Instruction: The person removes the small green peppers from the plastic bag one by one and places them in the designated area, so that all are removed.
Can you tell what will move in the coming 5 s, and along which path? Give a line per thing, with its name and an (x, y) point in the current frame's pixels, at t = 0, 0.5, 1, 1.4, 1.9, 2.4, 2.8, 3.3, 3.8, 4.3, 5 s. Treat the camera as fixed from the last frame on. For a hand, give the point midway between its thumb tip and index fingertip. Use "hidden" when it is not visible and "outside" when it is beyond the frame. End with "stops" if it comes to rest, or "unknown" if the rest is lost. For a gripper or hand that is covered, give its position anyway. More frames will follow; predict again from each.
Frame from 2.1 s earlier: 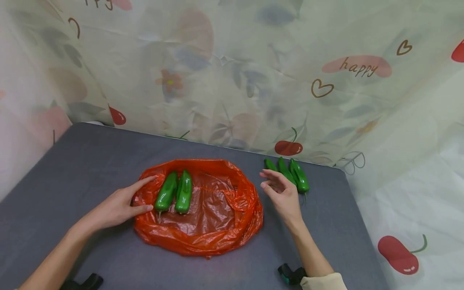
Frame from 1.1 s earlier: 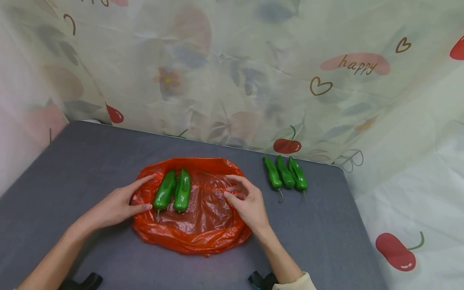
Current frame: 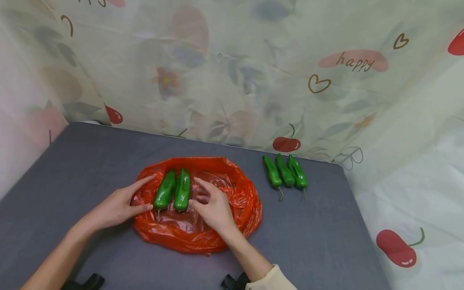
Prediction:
green pepper: (183, 191) (183, 190) (184, 187) (185, 187) (190, 187) (197, 187) (208, 186) (224, 188) (241, 192) (258, 196) (283, 197)
right hand: (193, 188) (184, 190) (186, 187) (187, 187) (191, 187) (199, 188) (209, 187) (224, 189) (241, 194) (258, 199) (282, 200)

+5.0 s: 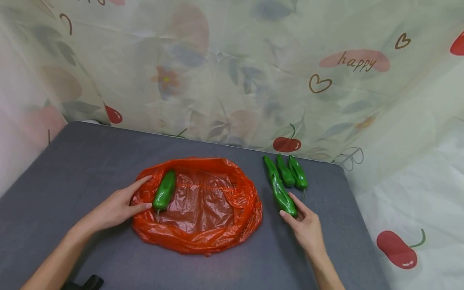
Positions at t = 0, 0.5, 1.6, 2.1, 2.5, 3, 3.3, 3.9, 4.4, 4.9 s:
green pepper: (283, 197) (291, 201) (288, 204) stops
right hand: (282, 200) (292, 203) (290, 207) (291, 202) (280, 195) (260, 189) (248, 187) (225, 187) (203, 186) (189, 184)

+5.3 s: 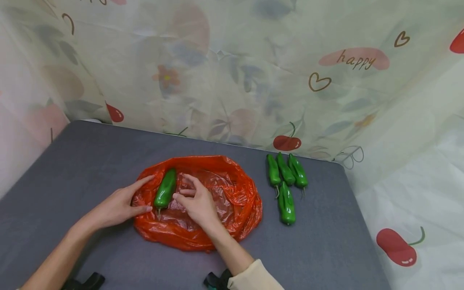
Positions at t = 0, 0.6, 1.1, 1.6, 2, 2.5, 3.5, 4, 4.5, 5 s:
green pepper: (166, 189) (166, 189) (165, 189) (165, 188) (169, 187) (175, 185) (195, 181) (208, 182) (225, 179) (244, 184)
right hand: (181, 182) (172, 186) (165, 188) (165, 186) (170, 186) (176, 185) (197, 181) (209, 181) (226, 179) (243, 184)

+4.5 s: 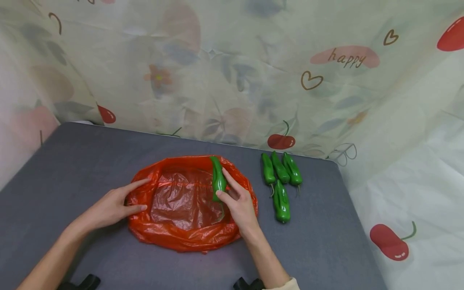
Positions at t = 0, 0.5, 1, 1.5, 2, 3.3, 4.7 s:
green pepper: (219, 179) (238, 183) (255, 190) (271, 191) (288, 194) (296, 199) (294, 197)
right hand: (220, 178) (238, 184) (255, 189) (271, 191) (287, 193) (297, 199) (299, 196)

